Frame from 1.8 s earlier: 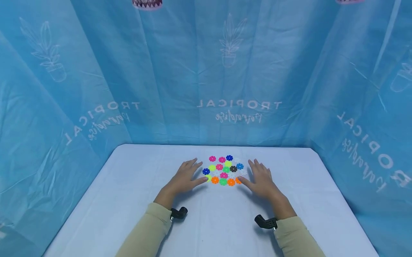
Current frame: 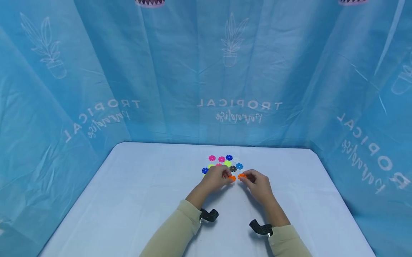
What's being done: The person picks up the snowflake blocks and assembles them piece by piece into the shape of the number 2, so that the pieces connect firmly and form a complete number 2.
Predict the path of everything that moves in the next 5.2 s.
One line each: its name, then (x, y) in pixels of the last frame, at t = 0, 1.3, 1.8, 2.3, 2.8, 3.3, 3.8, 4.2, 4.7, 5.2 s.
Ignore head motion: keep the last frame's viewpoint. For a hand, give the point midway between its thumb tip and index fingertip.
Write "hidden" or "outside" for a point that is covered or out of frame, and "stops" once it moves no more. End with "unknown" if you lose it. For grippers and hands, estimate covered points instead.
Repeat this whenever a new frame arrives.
orange snowflake block: (232, 178) (232, 180) (231, 181) (231, 180) (226, 181) (218, 179) (217, 179) (217, 179) (217, 177) (218, 176)
orange snowflake block: (241, 176) (236, 182) (236, 183) (235, 183) (231, 183) (225, 177) (224, 178) (224, 178) (224, 176) (225, 175)
white snowflake block: (243, 172) (243, 172) (243, 172) (243, 172) (243, 172) (243, 172) (244, 172) (244, 171) (235, 174) (234, 174)
right hand: (236, 177) (232, 177) (231, 178) (230, 177) (227, 177) (242, 168) (237, 170) (237, 170) (229, 172) (228, 172)

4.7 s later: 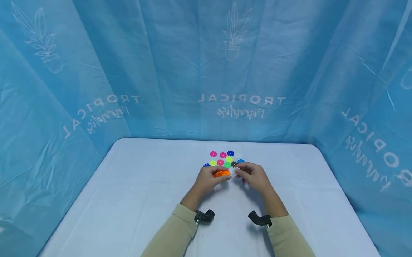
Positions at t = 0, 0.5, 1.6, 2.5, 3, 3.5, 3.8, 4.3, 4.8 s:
orange snowflake block: (219, 174) (219, 173) (220, 174) (220, 186) (214, 183) (215, 182) (215, 183) (216, 183) (214, 180)
orange snowflake block: (226, 173) (227, 172) (227, 174) (220, 177) (217, 179) stops
white snowflake block: (237, 171) (236, 171) (231, 172) (229, 174) (221, 172) stops
light blue snowflake block: (241, 161) (241, 161) (241, 161) (241, 161) (241, 161) (241, 161) (242, 161) (241, 162) (232, 164)
left hand: (225, 172) (225, 172) (224, 174) (226, 173) (219, 167) (219, 167) stops
right hand: (231, 168) (230, 168) (227, 172) (225, 171) (244, 163) (239, 162) (237, 160) (235, 162) (226, 165)

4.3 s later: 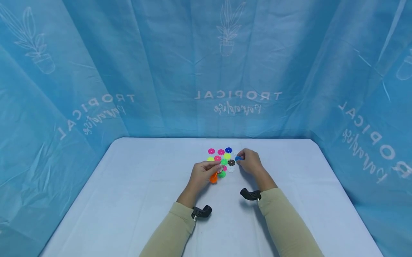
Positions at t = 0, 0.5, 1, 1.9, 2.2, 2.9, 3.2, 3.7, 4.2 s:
light blue snowflake block: (239, 158) (229, 161) (223, 164) (221, 169) (221, 169) (224, 168) (222, 169) (224, 166) (224, 165)
right hand: (233, 159) (223, 162) (220, 166) (217, 167) (217, 168) (220, 167) (218, 168) (222, 166) (222, 166)

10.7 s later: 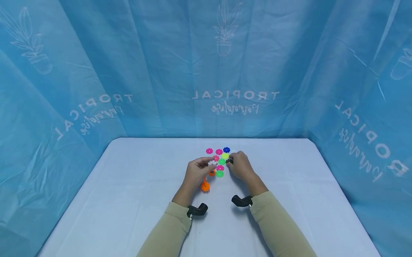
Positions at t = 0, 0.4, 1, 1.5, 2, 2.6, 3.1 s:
dark brown snowflake block: (230, 161) (227, 161) (218, 163) stops
right hand: (224, 160) (222, 163) (215, 164) (214, 165) (213, 165) (214, 163) (217, 161)

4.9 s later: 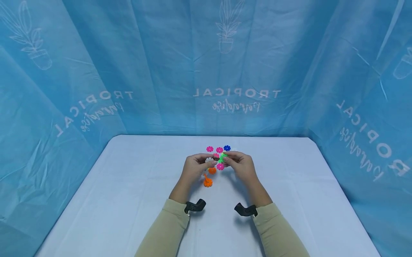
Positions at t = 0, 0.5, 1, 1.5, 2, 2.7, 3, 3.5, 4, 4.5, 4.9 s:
orange snowflake block: (207, 183) (206, 183) (208, 186) (206, 188) (208, 188) (217, 193) (215, 189) (214, 188) (215, 189) (213, 193) (212, 193)
orange snowflake block: (206, 178) (205, 179) (207, 182) (204, 183) (206, 183) (211, 188) (209, 185) (208, 183) (209, 184) (208, 189) (207, 188)
white snowflake block: (204, 175) (202, 177) (204, 178) (203, 179) (205, 179) (206, 184) (204, 182) stops
white snowflake block: (209, 160) (209, 162) (210, 163) (208, 163) (207, 166) (206, 171) stops
dark brown snowflake block: (216, 158) (216, 161) (215, 161) hidden hidden (209, 165) (205, 163) (205, 163) (206, 164) stops
green snowflake block: (223, 157) (221, 160) (219, 160) (219, 161) (218, 160) (213, 161) (209, 158) (208, 157) (209, 159) (213, 161) (213, 162)
left hand: (211, 158) (212, 160) (212, 161) (212, 161) (212, 159) (208, 159) (204, 156) (202, 156) (205, 156) (207, 159) (208, 159)
right hand: (219, 155) (217, 157) (216, 158) (215, 158) (216, 159) (219, 156) (219, 163) (214, 166) (216, 166) (218, 159) (215, 160)

